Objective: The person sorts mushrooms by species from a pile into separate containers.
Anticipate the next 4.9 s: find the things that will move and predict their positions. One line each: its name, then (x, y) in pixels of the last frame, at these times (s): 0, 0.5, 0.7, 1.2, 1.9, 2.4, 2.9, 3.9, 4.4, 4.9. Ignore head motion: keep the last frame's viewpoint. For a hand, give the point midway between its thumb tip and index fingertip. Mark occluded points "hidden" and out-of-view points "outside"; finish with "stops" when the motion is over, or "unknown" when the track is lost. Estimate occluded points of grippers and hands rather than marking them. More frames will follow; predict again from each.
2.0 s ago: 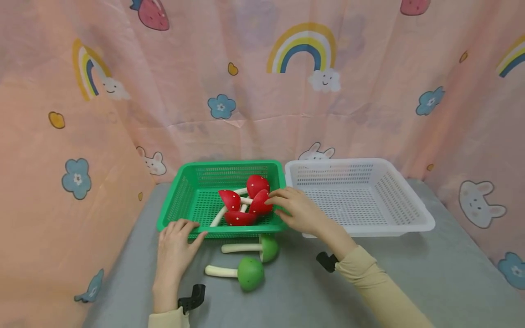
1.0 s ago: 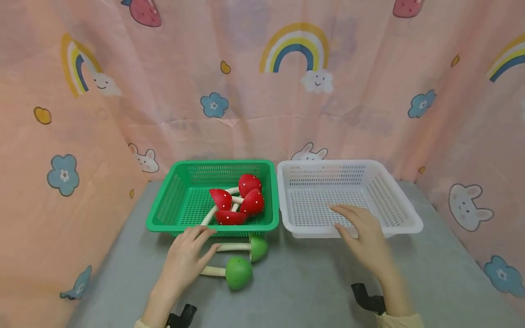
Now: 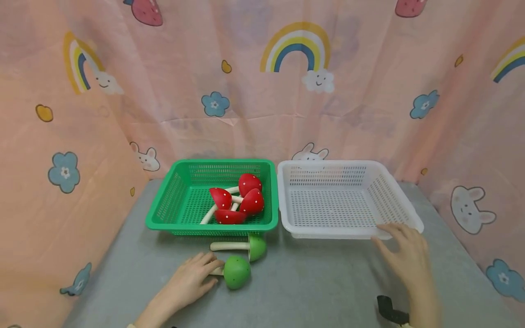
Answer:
green-capped toy mushroom: (231, 272) (231, 270) (231, 270) (237, 270) (267, 260) (295, 246) (314, 228) (344, 209) (336, 216) (330, 220)
left hand: (229, 272) (229, 270) (228, 270) (233, 267) (261, 257) (286, 241) (304, 227) (333, 211) (328, 218) (324, 216)

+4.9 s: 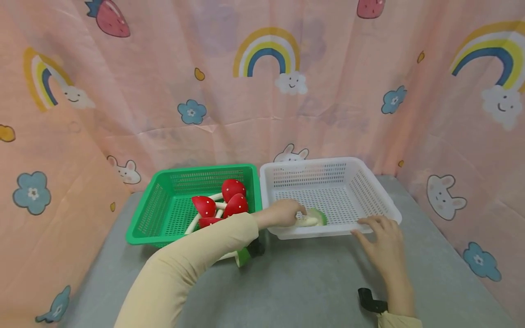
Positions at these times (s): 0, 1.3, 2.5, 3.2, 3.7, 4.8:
green-capped toy mushroom: (238, 254) (238, 254) (238, 254) (236, 253) (242, 256) (278, 245)
left hand: (307, 215) (273, 238) (233, 254) (232, 256) (237, 259) (272, 249)

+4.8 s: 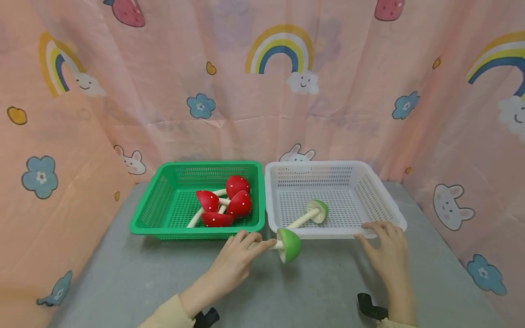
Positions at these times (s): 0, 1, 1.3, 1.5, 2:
green-capped toy mushroom: (282, 245) (317, 207) (317, 193) (314, 191) (311, 192)
left hand: (274, 248) (305, 210) (308, 199) stops

